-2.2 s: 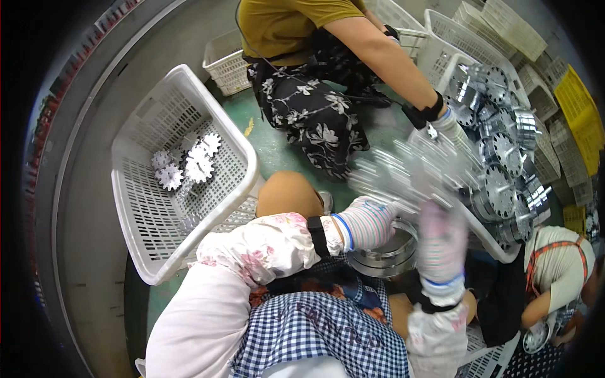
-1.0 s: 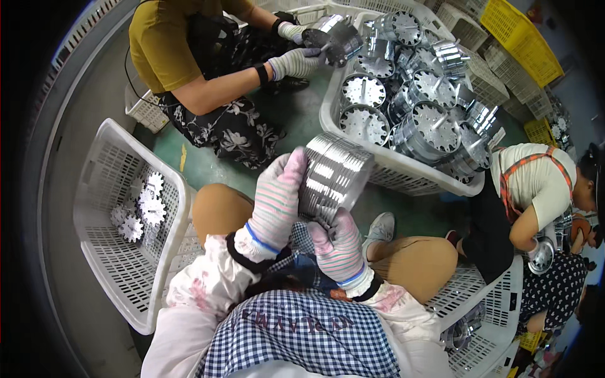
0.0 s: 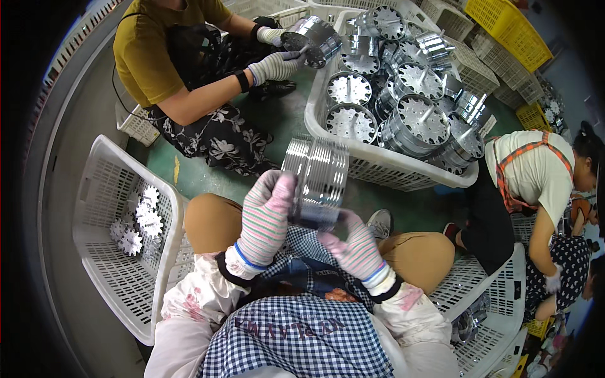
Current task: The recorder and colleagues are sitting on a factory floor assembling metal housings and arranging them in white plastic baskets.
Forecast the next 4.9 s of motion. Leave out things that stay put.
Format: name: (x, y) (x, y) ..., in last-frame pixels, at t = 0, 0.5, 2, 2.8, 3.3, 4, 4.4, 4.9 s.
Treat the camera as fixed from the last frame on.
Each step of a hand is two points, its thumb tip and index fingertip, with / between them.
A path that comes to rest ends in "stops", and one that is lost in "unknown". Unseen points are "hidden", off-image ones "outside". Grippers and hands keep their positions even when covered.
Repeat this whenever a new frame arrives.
ribbed metal ring stack: (301, 181) (323, 203) (338, 109) (330, 97) (357, 106) (524, 273) (506, 310) (530, 272)
ribbed metal ring stack: (330, 185) (352, 209) (367, 109) (389, 97) (379, 96) hidden hidden hidden
left hand: (289, 175)/(299, 183) (307, 195)/(313, 201) (336, 119)/(339, 114) (305, 97)/(316, 96) (342, 138)/(347, 132) (356, 139)/(360, 132) (359, 150)/(367, 145) (344, 126)/(353, 123)
right hand: (324, 227)/(330, 212) (338, 225)/(333, 208) (365, 146)/(369, 138) (383, 140)/(388, 132) (407, 151)/(398, 134) (518, 304)/(517, 295) (508, 318)/(509, 316) (532, 288)/(533, 285)

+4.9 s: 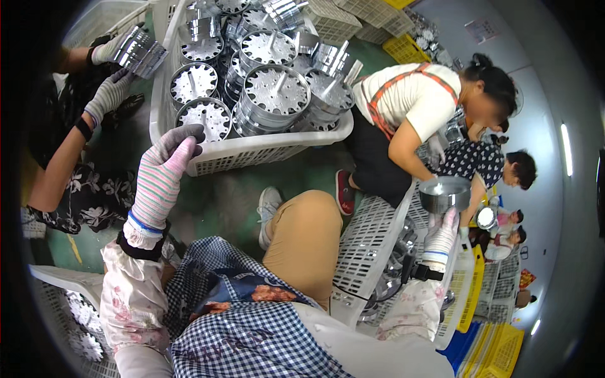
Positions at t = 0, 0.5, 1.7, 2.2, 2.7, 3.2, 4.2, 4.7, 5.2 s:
ribbed metal ring stack: (444, 195) (361, 129) (222, 161) outside hidden hidden hidden hidden hidden
ribbed metal ring housing: (269, 104) (269, 104) (269, 104) (269, 104) (269, 104) (265, 89) (191, 134) (167, 131) (188, 108)
toothed metal core with pins: (277, 91) (277, 91) (277, 91) (277, 91) (277, 91) (288, 82) (248, 160) (263, 119) (312, 106)
left hand: (187, 141)/(196, 130) (209, 157)/(213, 145) (199, 168)/(197, 170) (210, 184)/(209, 182) (208, 174)/(207, 174) (213, 155)/(211, 149) (142, 128)/(143, 143) (115, 117)/(145, 123) (177, 100)/(187, 110)
right hand: (453, 209)/(452, 203) (399, 145)/(381, 134) (212, 124)/(219, 141) outside (309, 22)/(312, 19) (299, 72)/(300, 68) (240, 118)/(218, 111) (275, 122)/(257, 111) (295, 102)/(282, 100)

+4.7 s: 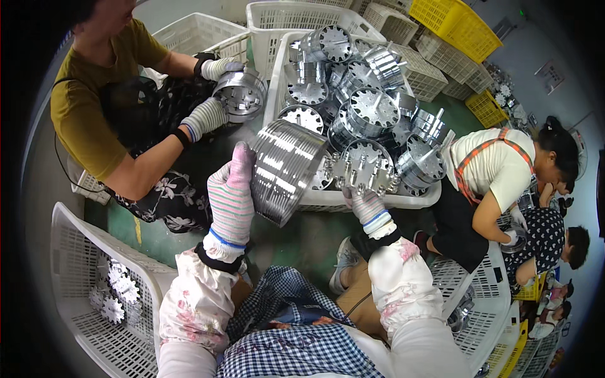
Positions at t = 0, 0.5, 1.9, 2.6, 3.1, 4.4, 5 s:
ribbed metal ring housing: (285, 172) (298, 159) (283, 158) (307, 146) (301, 159) (348, 212) (339, 199)
toothed metal core with pins: (361, 172) (407, 175) hidden hidden hidden hidden hidden
left hand: (237, 147)/(263, 159) (295, 145)/(298, 153) (261, 146)/(273, 150) (288, 162)/(296, 159) (257, 149)/(279, 148) (295, 178)/(314, 174) (270, 158)/(289, 153)
right hand: (371, 176)/(357, 164) (395, 165)/(383, 160) (296, 204)/(305, 187) (322, 190)/(326, 185) (322, 206)/(327, 195) (339, 272)/(350, 265) (349, 276)/(359, 267)

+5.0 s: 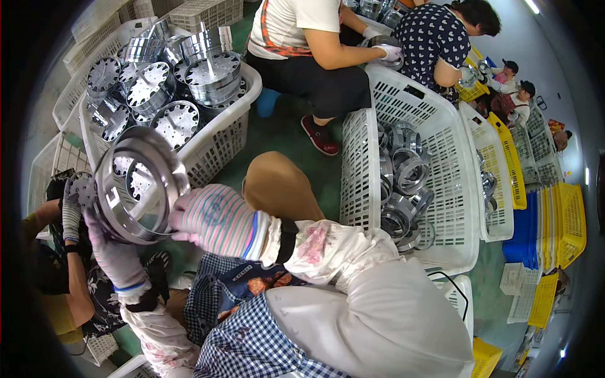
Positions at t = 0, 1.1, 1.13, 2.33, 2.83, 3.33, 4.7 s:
ribbed metal ring housing: (142, 184) (114, 187) (114, 191) hidden hidden hidden hidden
ribbed metal ring housing: (153, 93) (153, 93) (153, 93) (134, 154) (153, 170) (130, 185) (128, 154)
toothed metal core with pins: (148, 82) (148, 82) (148, 82) (134, 130) (147, 170) (194, 116) hidden
left hand: (87, 216)/(99, 194) (118, 215)/(114, 201) (108, 218)/(105, 204) (89, 193)/(94, 184) (126, 202)/(125, 219) (83, 225)/(95, 230) (95, 198)/(104, 200)
right hand: (178, 239)/(183, 222) (117, 184)/(126, 179) (117, 187)/(126, 182) (113, 125)/(115, 128) (158, 198)/(146, 189) (174, 148)/(158, 133) (82, 163)/(100, 168)

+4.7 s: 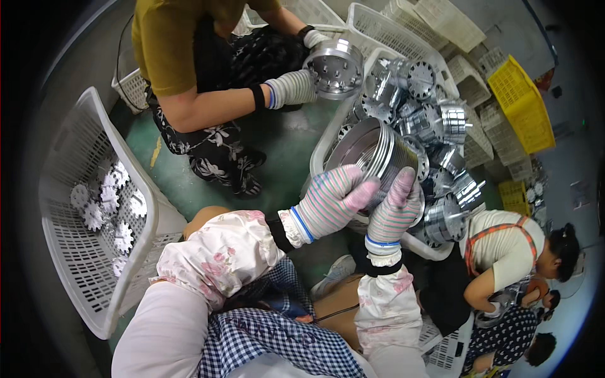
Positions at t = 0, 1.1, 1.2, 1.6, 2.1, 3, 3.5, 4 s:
ribbed metal ring housing: (376, 168) (366, 180) (365, 181) (347, 165) (365, 159) (368, 173) (371, 182) (355, 164)
left hand: (374, 187)/(364, 188) (367, 200)/(353, 202) (367, 194)/(354, 198) (328, 120)/(342, 130) (357, 166)/(361, 167) (359, 177)/(362, 177) (352, 169)/(355, 172) (340, 154)/(345, 159)
right hand: (409, 169)/(390, 173) (411, 164)/(388, 159) (408, 163)/(386, 159) (349, 192)/(350, 198) (358, 204)/(362, 186) (376, 204)/(379, 190) (377, 200)/(375, 188) (341, 207)/(347, 192)

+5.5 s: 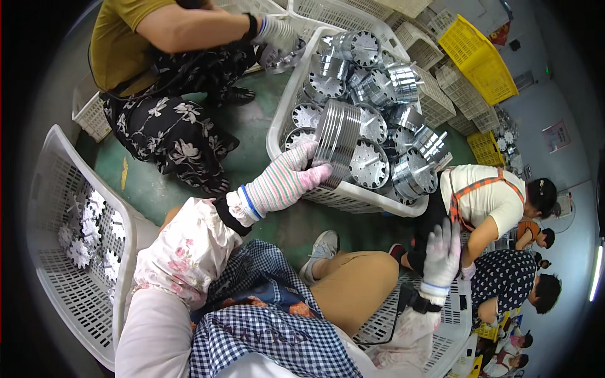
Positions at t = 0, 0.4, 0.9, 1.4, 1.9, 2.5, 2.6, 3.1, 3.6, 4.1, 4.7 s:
ribbed metal ring housing: (337, 144) (318, 157) (322, 169) (334, 164) (357, 171) (370, 98) (390, 24) hidden hidden hidden hidden
metal housing with toothed core: (367, 164) (367, 164) (367, 164) (367, 164) (367, 164) (367, 164) (367, 164) (359, 157) (353, 143) (349, 139) (330, 138)
left hand: (327, 171)/(334, 150) (319, 156)/(323, 142) (324, 154)/(331, 150) (335, 168)/(342, 160) (314, 185)/(330, 175) (293, 182)/(309, 154) (296, 180)/(309, 155) (307, 179)/(310, 160) (328, 176)/(332, 162) (324, 171)/(329, 166) (317, 144)/(323, 139)
right hand: (459, 238)/(454, 222) (402, 168)/(389, 155) (373, 167)/(357, 159) (374, 170)/(351, 165) (386, 194)/(375, 161) (395, 79)/(380, 76) (418, 43)/(411, 46) (380, 156)/(383, 154) (380, 155)/(376, 155) (375, 151)/(369, 154) (354, 167)/(362, 159)

